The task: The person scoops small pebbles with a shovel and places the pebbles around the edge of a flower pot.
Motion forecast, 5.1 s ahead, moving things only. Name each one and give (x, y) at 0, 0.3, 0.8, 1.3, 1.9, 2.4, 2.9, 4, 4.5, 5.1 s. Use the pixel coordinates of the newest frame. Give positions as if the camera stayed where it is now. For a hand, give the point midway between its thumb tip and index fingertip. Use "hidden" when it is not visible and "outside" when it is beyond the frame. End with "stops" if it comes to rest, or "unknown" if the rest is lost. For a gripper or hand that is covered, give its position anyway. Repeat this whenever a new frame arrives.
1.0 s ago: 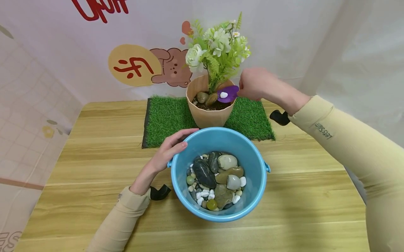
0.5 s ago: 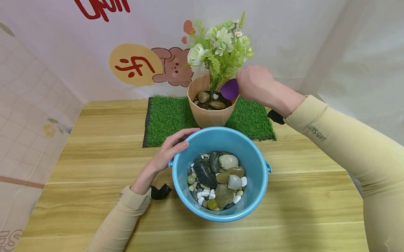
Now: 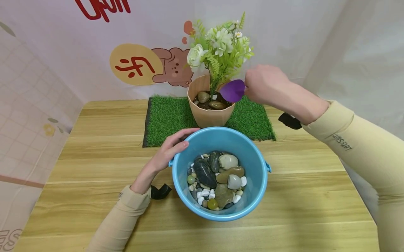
purple shovel with pink handle: (234, 90) (236, 93) (236, 106) (233, 135) (236, 160) (236, 173) (240, 181) (219, 187) (215, 183) (218, 158)
rounded light grey stone: (234, 182) (234, 182) (234, 182) (234, 182) (234, 182) (236, 186) (236, 197) (209, 202) (200, 197) (201, 166)
right hand: (254, 92) (263, 95) (259, 111) (261, 138) (263, 147) (260, 161) (253, 162) (237, 180) (235, 174) (241, 152)

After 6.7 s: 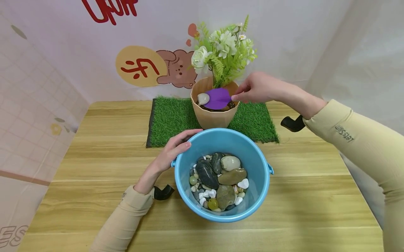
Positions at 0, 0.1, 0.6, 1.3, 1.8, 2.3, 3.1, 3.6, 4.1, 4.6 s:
purple shovel with pink handle: (218, 99) (217, 99) (212, 100) (215, 88) (224, 93) (226, 115) (222, 165) (224, 178) (217, 177) (216, 176)
right hand: (235, 100) (232, 101) (226, 102) (239, 91) (242, 97) (250, 117) (249, 167) (250, 176) (240, 185) (237, 185)

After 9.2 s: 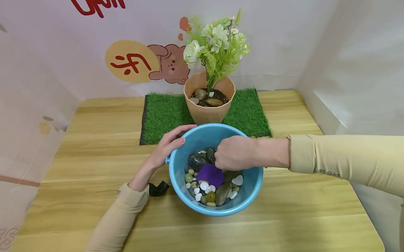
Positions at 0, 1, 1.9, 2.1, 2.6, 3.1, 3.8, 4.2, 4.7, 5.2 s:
purple shovel with pink handle: (211, 176) (210, 177) (211, 176) (211, 176) (210, 178) (209, 176) (210, 168) (215, 156) (231, 125) (244, 93)
bunch of white, grey and tan pebbles: (205, 188) (204, 188) (205, 188) (205, 189) (203, 189) (200, 185) (198, 175) (202, 161) (217, 126) (230, 92)
right hand: (229, 168) (228, 168) (226, 167) (226, 170) (225, 173) (227, 169) (232, 162) (242, 153) (261, 127) (268, 98)

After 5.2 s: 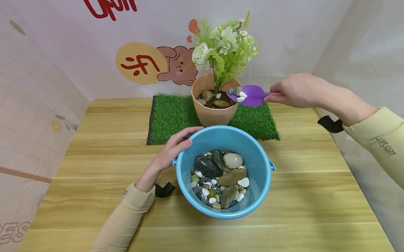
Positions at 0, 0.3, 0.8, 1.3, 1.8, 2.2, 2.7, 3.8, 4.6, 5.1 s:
purple shovel with pink handle: (252, 95) (250, 89) (249, 84) (247, 81) (248, 81) (251, 85) (246, 93) (229, 161) (222, 172) (213, 172)
bunch of white, grey and tan pebbles: (237, 94) (237, 89) (237, 85) (227, 98) stops
right hand: (277, 100) (274, 93) (271, 89) (269, 85) (270, 85) (274, 91) (277, 100) (255, 161) (250, 174) (240, 172)

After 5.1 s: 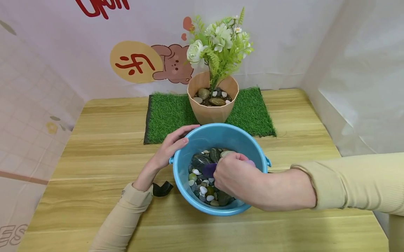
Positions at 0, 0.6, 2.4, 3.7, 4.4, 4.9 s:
purple shovel with pink handle: (210, 170) (205, 174) (212, 179) (216, 180) (211, 171) (213, 163)
bunch of white, green and yellow pebbles: (203, 188) (202, 187) (207, 191) (202, 187) (195, 176) (196, 169)
right hand: (236, 169) (228, 177) (231, 174) (239, 174) (232, 170) (231, 164)

